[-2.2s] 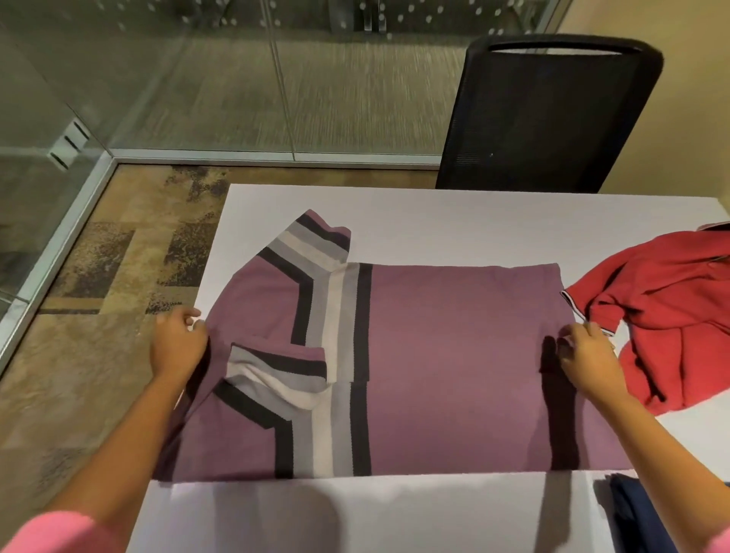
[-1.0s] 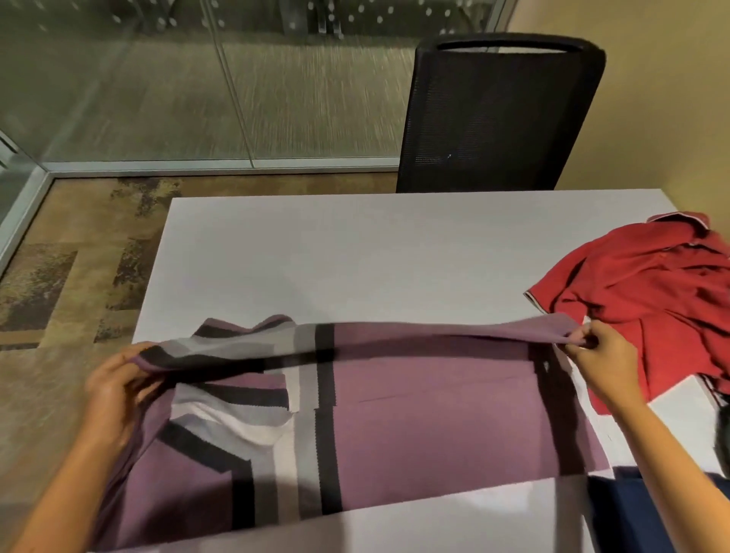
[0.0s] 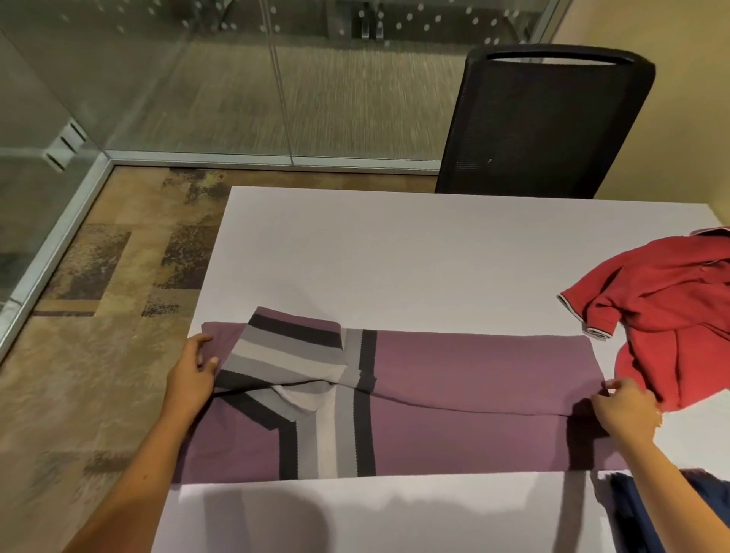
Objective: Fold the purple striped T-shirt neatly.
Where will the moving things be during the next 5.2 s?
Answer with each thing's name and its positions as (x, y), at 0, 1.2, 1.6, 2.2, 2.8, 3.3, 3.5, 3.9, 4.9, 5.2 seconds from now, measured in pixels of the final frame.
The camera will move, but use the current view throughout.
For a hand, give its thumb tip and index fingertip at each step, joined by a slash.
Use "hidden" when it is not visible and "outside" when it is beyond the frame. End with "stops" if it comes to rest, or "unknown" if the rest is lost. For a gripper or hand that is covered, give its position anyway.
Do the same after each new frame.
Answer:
purple striped T-shirt: (394, 405) (395, 405) (398, 408) (396, 394) (394, 399) (396, 401) (397, 400) (399, 400) (392, 390) (391, 392)
left hand: (213, 359)/(212, 340) (220, 404)/(217, 412) (241, 366)/(226, 347) (242, 340)/(230, 344) (233, 371)/(242, 363) (235, 399)/(223, 383) (232, 395)/(232, 383) (204, 363)/(196, 353) (236, 314)/(235, 302) (220, 319)/(226, 315)
right hand: (600, 406)/(610, 398) (354, 399)/(355, 397) (333, 412)/(335, 390) (341, 364)/(342, 370) (324, 366)/(313, 364) (325, 403)/(328, 396) (331, 399)/(321, 382) (346, 356)/(350, 340) (337, 321)/(341, 314) (336, 340)/(331, 335)

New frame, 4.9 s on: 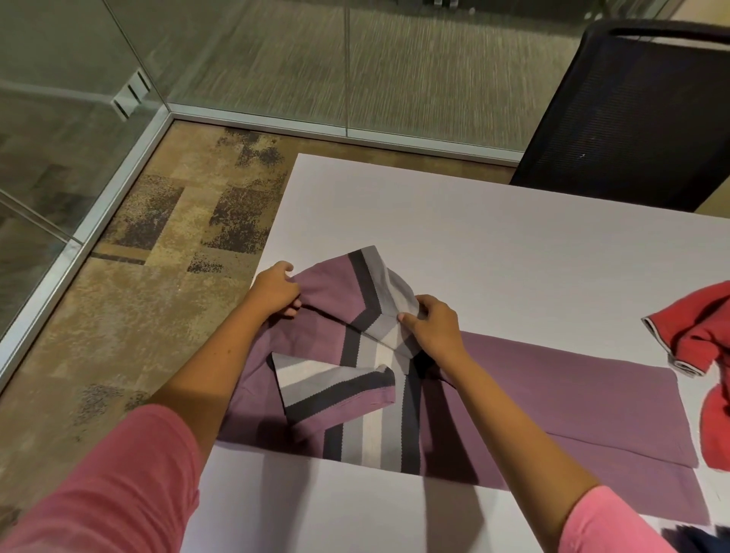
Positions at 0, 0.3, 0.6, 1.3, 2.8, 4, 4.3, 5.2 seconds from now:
purple striped T-shirt: (451, 393) (454, 397) (451, 404) (453, 405) (450, 410) (448, 408) (448, 408) (436, 404)
left hand: (297, 289)/(296, 276) (282, 292)/(291, 289) (232, 349)/(250, 346) (288, 330)/(286, 323) (287, 374)/(282, 396) (366, 393)/(352, 371) (372, 400)/(355, 367) (382, 405)/(355, 358)
right hand: (402, 312)/(405, 304) (402, 333)/(397, 327) (380, 430)/(376, 422) (368, 393)/(375, 389) (375, 372)/(382, 355) (425, 405)/(426, 388) (513, 391)/(506, 395) (655, 435)/(658, 433)

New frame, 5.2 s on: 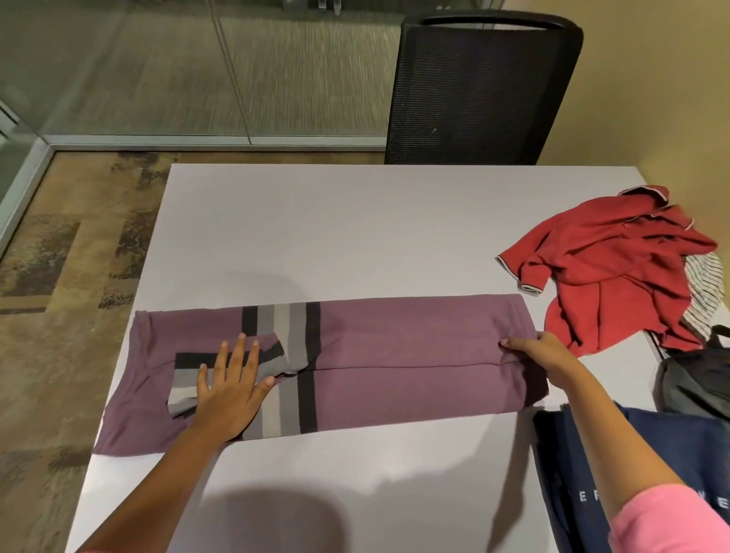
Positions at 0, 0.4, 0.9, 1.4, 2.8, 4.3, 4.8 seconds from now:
purple striped T-shirt: (331, 367) (321, 368) (271, 372) (264, 372) (294, 371) (242, 374) (247, 372)
left hand: (270, 376)/(247, 342) (270, 378)/(251, 357) (272, 379)/(253, 348) (269, 379)/(253, 359) (258, 383)/(240, 366) (181, 370)/(180, 369) (225, 381)/(209, 349)
right hand: (504, 345)/(510, 345) (477, 328)/(474, 307) (299, 368)/(302, 341) (276, 354)/(284, 360) (410, 343)/(419, 346) (259, 369)/(289, 333) (255, 364)/(294, 328)

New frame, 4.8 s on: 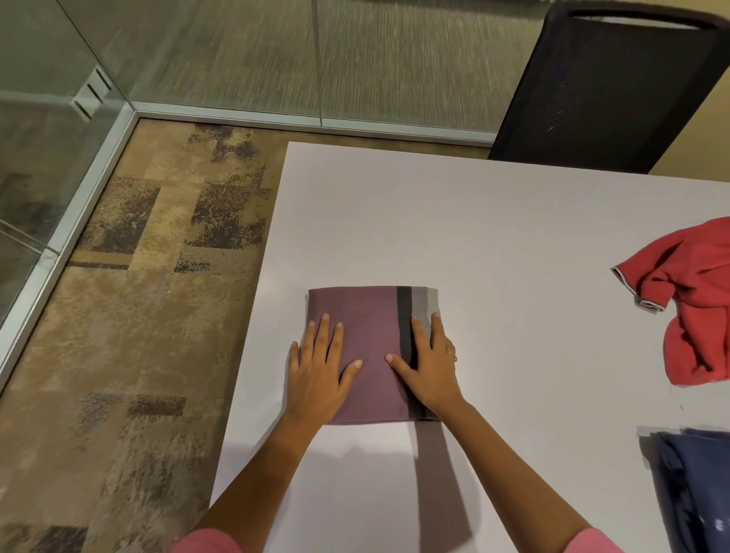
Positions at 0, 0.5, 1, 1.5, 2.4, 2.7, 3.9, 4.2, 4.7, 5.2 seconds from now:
purple striped T-shirt: (373, 353) (360, 384) (470, 295) (435, 343) (422, 411) (421, 417) (420, 412) (421, 414) (474, 498) outside
left hand: (356, 359)/(334, 327) (328, 383)/(311, 347) (322, 397)/(303, 371) (332, 395)/(315, 374) (362, 440)/(343, 453) (361, 392)/(353, 416) (366, 355)/(360, 354) (377, 398)/(365, 409) (429, 452)/(423, 451) outside/(721, 549)
right hand: (390, 347)/(418, 317) (388, 379)/(404, 354) (480, 290)/(488, 267) (438, 408)/(451, 390) (482, 492)/(508, 504) (476, 419)/(486, 438) (487, 404)/(496, 416) (463, 454)/(476, 460) (551, 551)/(570, 549) outside

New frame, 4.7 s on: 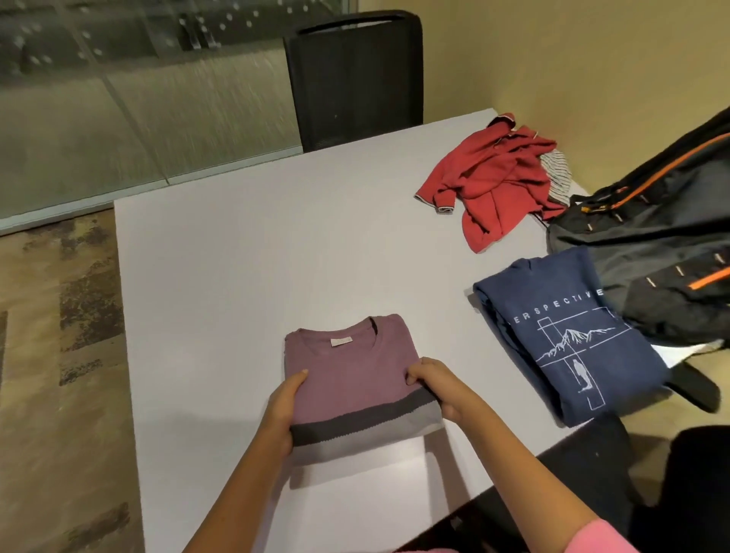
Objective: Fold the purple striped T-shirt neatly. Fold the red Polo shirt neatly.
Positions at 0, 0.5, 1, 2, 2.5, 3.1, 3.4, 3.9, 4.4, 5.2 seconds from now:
purple striped T-shirt: (359, 388) (523, 342) (579, 346) (593, 339) stops
red polo shirt: (493, 177) (493, 177) (493, 177) (493, 177) (493, 177) (483, 189) (442, 223) (399, 276) (372, 339) (353, 413)
left hand: (308, 370)/(313, 377) (492, 336)/(486, 320) (552, 344)/(537, 344) (464, 279)/(466, 273) (441, 283)/(435, 264) (430, 269)/(428, 257) (410, 266)/(408, 284) (360, 352)/(358, 355) (340, 408)/(328, 412) (328, 413)/(324, 416)
right hand: (408, 385)/(419, 376) (599, 329)/(586, 319) (647, 349)/(650, 342) (599, 287)/(595, 274) (498, 248)/(504, 234) (466, 243)/(456, 240) (427, 301)/(410, 307) (417, 320)/(407, 320) (417, 356)/(400, 350) (402, 406)/(378, 408)

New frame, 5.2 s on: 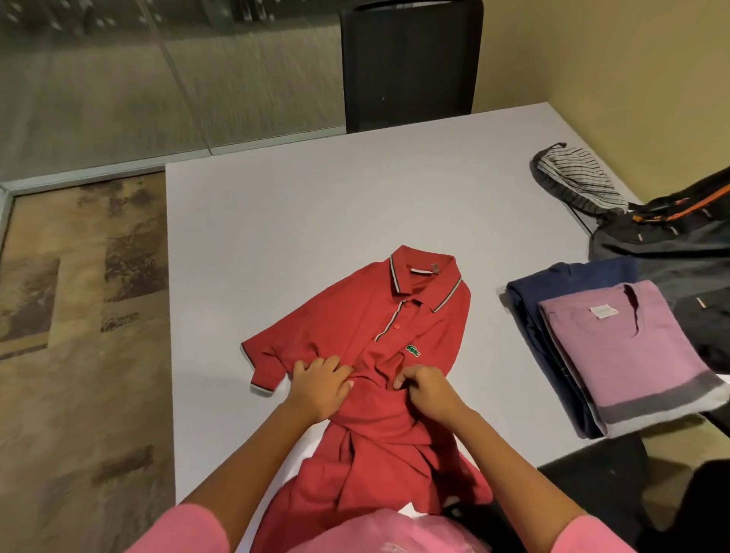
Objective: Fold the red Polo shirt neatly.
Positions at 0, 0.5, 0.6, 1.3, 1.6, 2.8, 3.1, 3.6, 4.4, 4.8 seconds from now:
red polo shirt: (371, 393) (373, 384) (370, 379) (384, 366) (378, 343) (302, 35) outside (297, 4) (367, 96) (385, 118)
left hand: (348, 389)/(343, 392) (347, 333)/(342, 348) (345, 307)/(343, 312) (362, 282)/(361, 287) (284, 230)/(288, 234) unknown
right hand: (420, 392)/(396, 391) (455, 324)/(444, 310) (460, 311)/(454, 296) (448, 277)/(453, 285) (443, 252)/(442, 255) outside unknown

